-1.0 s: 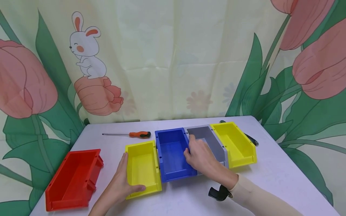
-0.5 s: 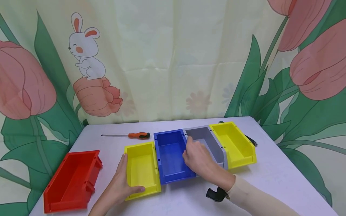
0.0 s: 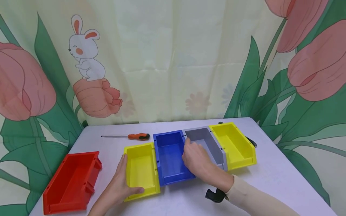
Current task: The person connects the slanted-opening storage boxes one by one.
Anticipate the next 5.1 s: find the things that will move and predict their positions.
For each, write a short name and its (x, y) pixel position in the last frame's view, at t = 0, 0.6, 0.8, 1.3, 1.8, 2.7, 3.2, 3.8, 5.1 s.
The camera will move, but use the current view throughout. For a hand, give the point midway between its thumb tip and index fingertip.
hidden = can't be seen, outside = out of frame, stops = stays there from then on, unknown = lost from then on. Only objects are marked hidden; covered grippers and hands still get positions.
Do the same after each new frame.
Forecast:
joined blue, gray and yellow storage boxes: (205, 151) (206, 151) (205, 151) (205, 151) (205, 151) (206, 153) (205, 153) (205, 153) (204, 159)
right hand: (188, 148) (189, 148) (189, 148) (188, 148) (188, 149) (188, 145) (155, 147) (155, 153) (154, 161)

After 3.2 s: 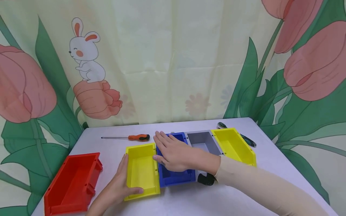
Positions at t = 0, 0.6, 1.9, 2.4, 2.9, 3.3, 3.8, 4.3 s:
joined blue, gray and yellow storage boxes: (205, 153) (206, 153) (205, 159) stops
left hand: (137, 172) (138, 172) (137, 171) (138, 171) (138, 170) (138, 170) (132, 169) (81, 159)
right hand: (155, 148) (156, 154) (155, 162) (154, 163) (154, 162) (155, 162) (155, 162) (148, 154)

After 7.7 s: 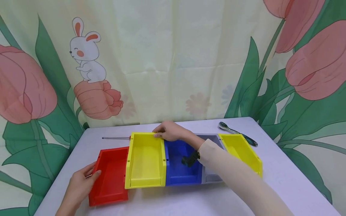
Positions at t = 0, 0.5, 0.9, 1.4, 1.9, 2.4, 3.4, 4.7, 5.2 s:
red storage box: (112, 175) (119, 175) (124, 175) stops
yellow storage box: (146, 160) (156, 158) (161, 157) (161, 161) stops
joined blue, gray and yellow storage boxes: (212, 157) (220, 154) (223, 153) (223, 154) (224, 154) (223, 154) (224, 149) (224, 153) (224, 152)
left hand: (99, 168) (106, 167) (110, 166) (114, 165) stops
right hand: (154, 137) (161, 135) (165, 135) (165, 138) stops

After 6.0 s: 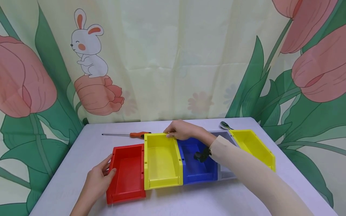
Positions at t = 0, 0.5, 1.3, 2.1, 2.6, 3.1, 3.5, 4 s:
right hand: (166, 137) (166, 138) (166, 139) (158, 136) (142, 154) unknown

